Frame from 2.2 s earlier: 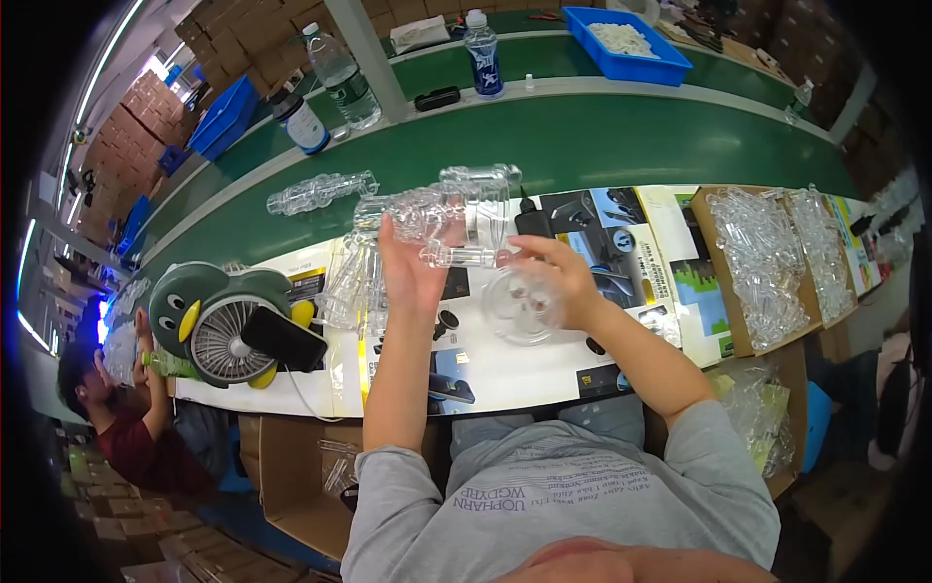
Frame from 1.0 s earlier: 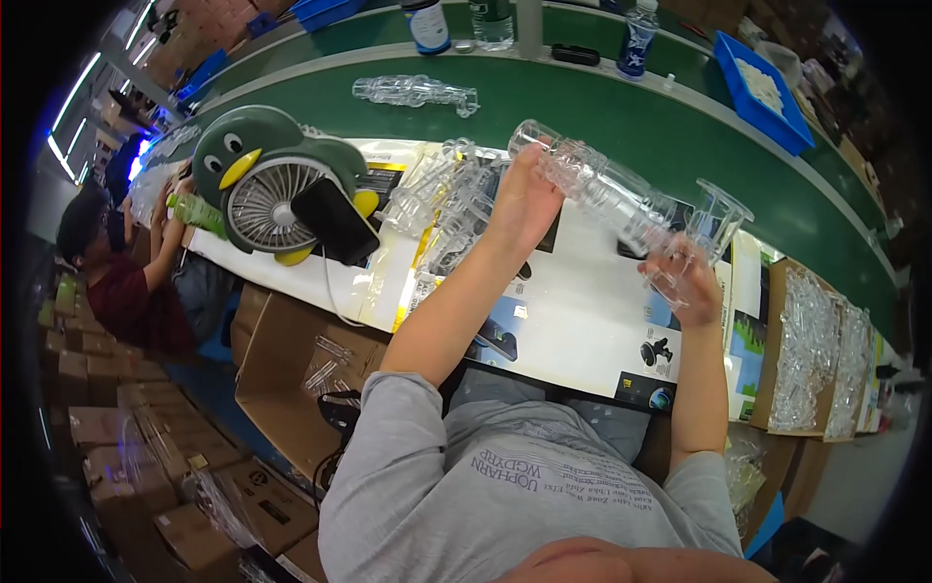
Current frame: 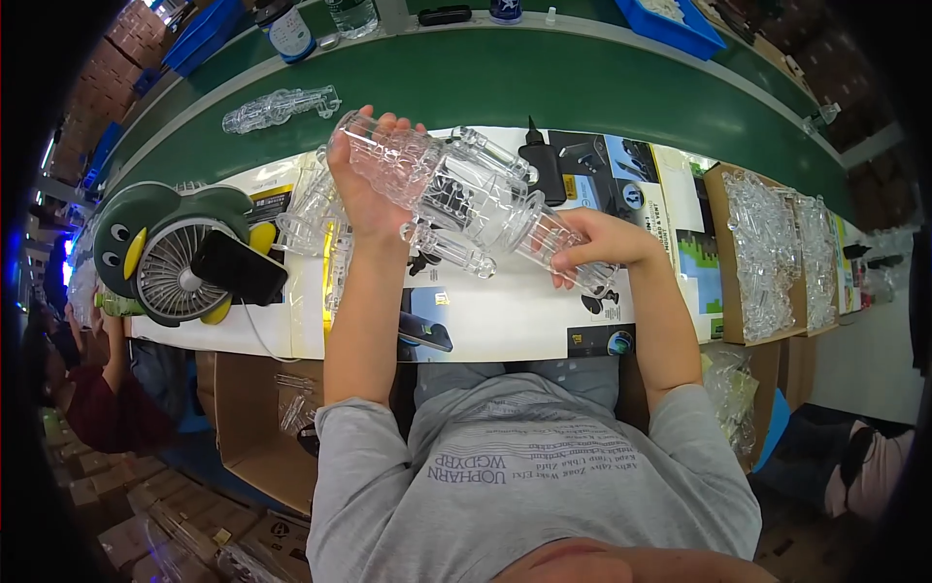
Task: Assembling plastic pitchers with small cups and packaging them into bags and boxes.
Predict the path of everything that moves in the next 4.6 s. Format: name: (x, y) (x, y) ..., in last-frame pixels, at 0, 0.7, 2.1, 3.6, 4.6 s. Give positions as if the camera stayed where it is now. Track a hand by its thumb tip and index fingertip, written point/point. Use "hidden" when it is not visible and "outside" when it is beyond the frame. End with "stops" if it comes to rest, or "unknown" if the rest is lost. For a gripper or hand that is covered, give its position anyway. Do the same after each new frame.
large clear plastic pitcher body with side tubes: (433, 179) (465, 181) (574, 118) (469, 185) (454, 138)
clear plastic flanged cup piece: (561, 245) (602, 247) (640, 257) (559, 265) (530, 214)
left hand: (333, 134)/(368, 111) (387, 108)/(416, 93) (477, 34)/(482, 29) (398, 117)/(433, 90) (340, 51)/(395, 21)
right hand: (555, 265)/(538, 250) (603, 252)/(584, 216) (639, 236)/(619, 215) (554, 298)/(552, 237) (515, 253)/(513, 203)

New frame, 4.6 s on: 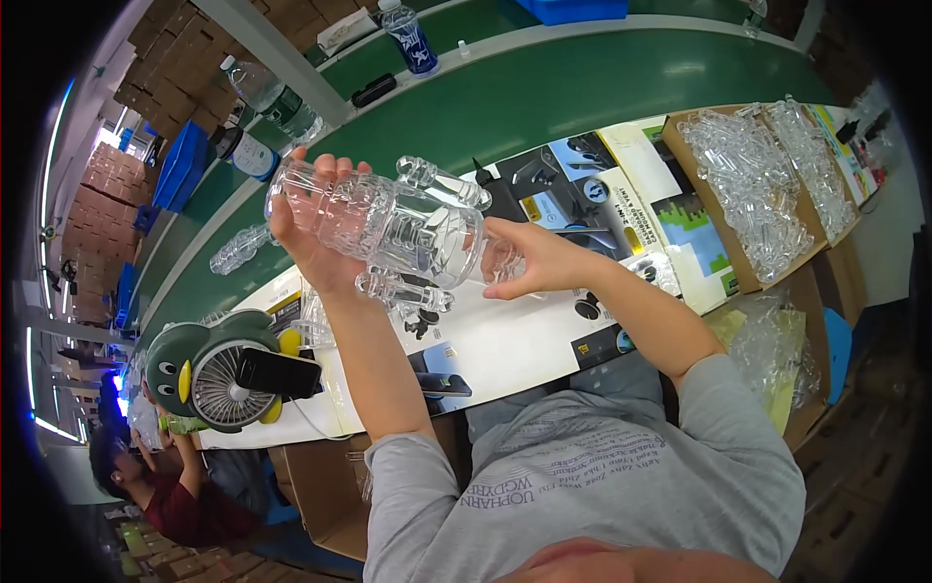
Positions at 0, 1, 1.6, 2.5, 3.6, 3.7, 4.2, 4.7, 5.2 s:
large clear plastic pitcher body with side tubes: (387, 227) (382, 269) (420, 287) (421, 314) (456, 168) (458, 164) (540, 153) (540, 131) (507, 104)
clear plastic flanged cup piece: (492, 257) (479, 281) (512, 283) (509, 296) (470, 78) (453, 83) (524, 100) (603, 99) (581, 82)
left hand: (268, 203)/(301, 152) (407, 276)/(327, 183) (394, 313)/(344, 211) (399, 365)/(333, 248) (500, 209)/(427, 146) (500, 198)/(428, 142) (560, 214)/(521, 153) (499, 247)/(490, 232) (512, 247)/(513, 232)
right hand: (489, 297)/(476, 252) (484, 307)/(471, 248) (460, 319)/(449, 267) (459, 326)/(452, 276) (523, 182)/(521, 157) (518, 179)/(490, 184) (596, 136)/(547, 131) (575, 124)/(561, 126) (511, 85)/(515, 99)

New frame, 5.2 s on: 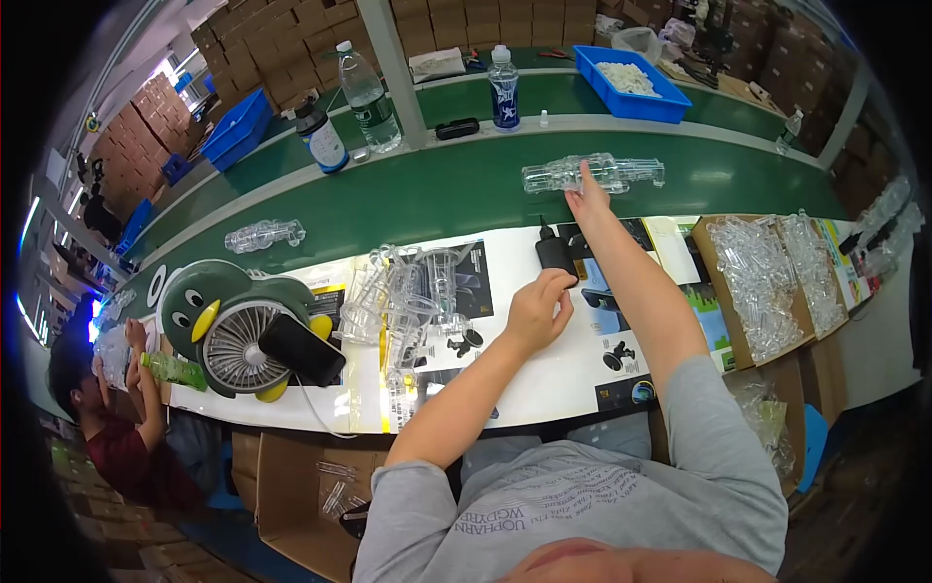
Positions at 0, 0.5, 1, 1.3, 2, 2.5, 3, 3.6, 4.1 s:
large clear plastic pitcher body with side tubes: (574, 175) (551, 162) (525, 172) stops
clear plastic flanged cup piece: (639, 172) (615, 161) (589, 170) stops
black glue bottle with nozzle: (555, 257) (555, 257) (555, 257) (553, 260) (631, 207) (647, 227) (629, 242) stops
clear plastic flanged cup piece: (443, 278) (443, 278) (465, 273) (479, 270) (520, 261) (522, 261) (524, 272) (504, 255) (498, 258)
left hand: (562, 292)/(569, 278) (559, 286)/(567, 272) (476, 264)/(466, 234) (486, 263)/(479, 227) (529, 268)/(516, 224) (538, 270)/(517, 242) (527, 275)/(518, 246) (523, 275)/(495, 234) (528, 269)/(485, 237)
right hand: (579, 160)/(577, 173) (558, 160)/(561, 165) (579, 237)/(554, 227) (569, 261)/(543, 261) (643, 207)/(634, 188) (661, 214)/(645, 201) (632, 236)/(620, 216) (626, 234)/(611, 216) (626, 236)/(611, 218)

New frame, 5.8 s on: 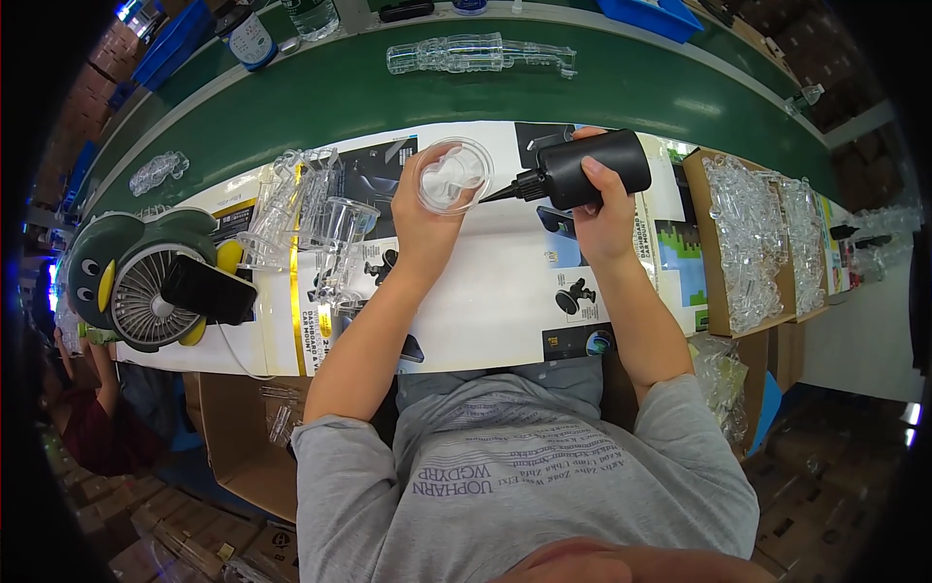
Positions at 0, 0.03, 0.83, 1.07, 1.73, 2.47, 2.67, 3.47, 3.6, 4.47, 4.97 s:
black glue bottle with nozzle: (590, 169) (590, 169) (594, 167) (596, 166) (600, 162) (600, 164) (601, 164) (608, 161) stops
right hand: (589, 164)/(580, 137) (590, 164)/(581, 136) (593, 162)/(584, 133) (595, 160)/(584, 132) (601, 156)/(588, 129) (599, 159)/(589, 131) (601, 158)/(591, 129) (608, 154)/(599, 124) stops

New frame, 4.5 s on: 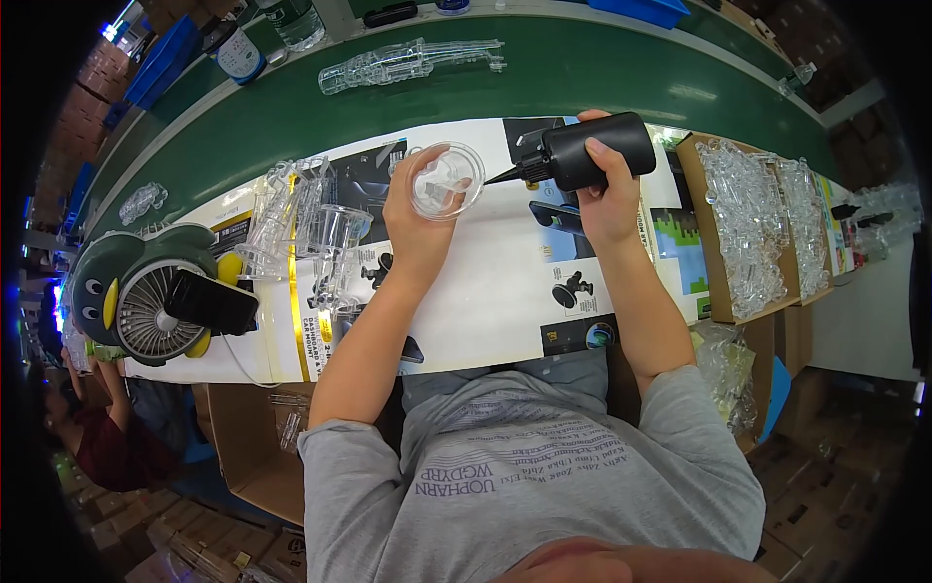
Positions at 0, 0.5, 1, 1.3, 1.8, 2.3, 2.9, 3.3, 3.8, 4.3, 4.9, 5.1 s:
clear plastic flanged cup piece: (446, 182) (448, 183) (450, 185) (451, 186) (455, 186) (456, 188) (458, 190) (460, 191) (458, 192) (461, 195) stops
left hand: (464, 183)/(440, 151) (467, 184)/(442, 151) (470, 187)/(446, 153) (470, 187)/(446, 154) (471, 188)/(449, 154) (472, 188)/(449, 154) (474, 190)/(454, 156) (475, 192)/(458, 158) (472, 193)/(455, 158) (473, 196)/(459, 163) (485, 204)/(460, 171) (492, 206)/(460, 167)

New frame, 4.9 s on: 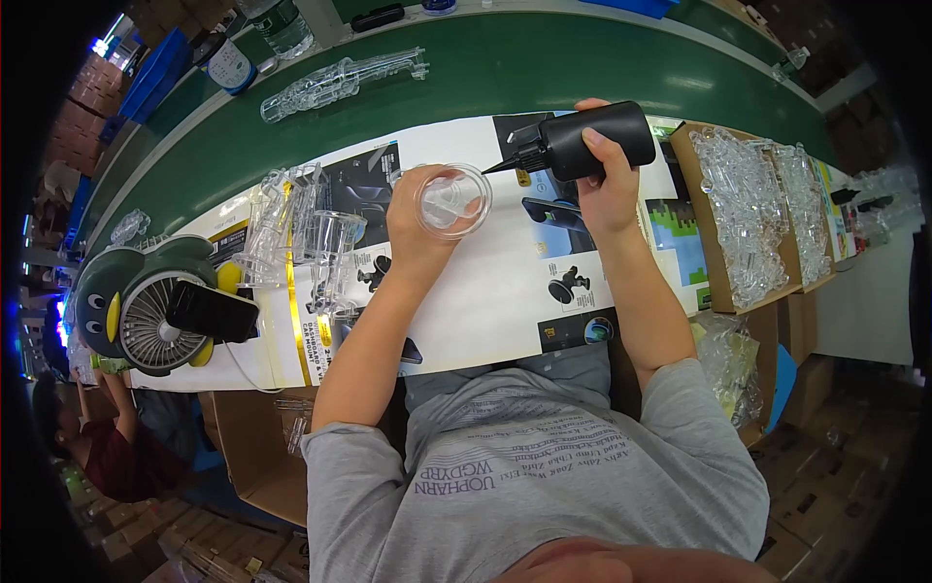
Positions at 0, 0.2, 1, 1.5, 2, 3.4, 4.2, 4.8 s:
black glue bottle with nozzle: (594, 140) (594, 139) (593, 142) (614, 136) (596, 114) (598, 105) (596, 101) (574, 132)
clear plastic flanged cup piece: (453, 200) (455, 200) (446, 191) (468, 178) (477, 156) (498, 145) (487, 129) (434, 175)
left hand: (475, 203)/(449, 171) (482, 204)/(448, 168) (486, 205)/(434, 162) (492, 202)/(449, 154) (504, 183)/(458, 131) (524, 179)/(483, 127) (515, 168)/(468, 115) (463, 193)/(424, 144)
right hand: (590, 136)/(582, 105) (589, 135)/(582, 106) (588, 138)/(582, 107) (603, 130)/(598, 103) (607, 93)/(594, 81) (597, 92)/(606, 110) (608, 83)/(604, 100) (588, 109)/(567, 103)

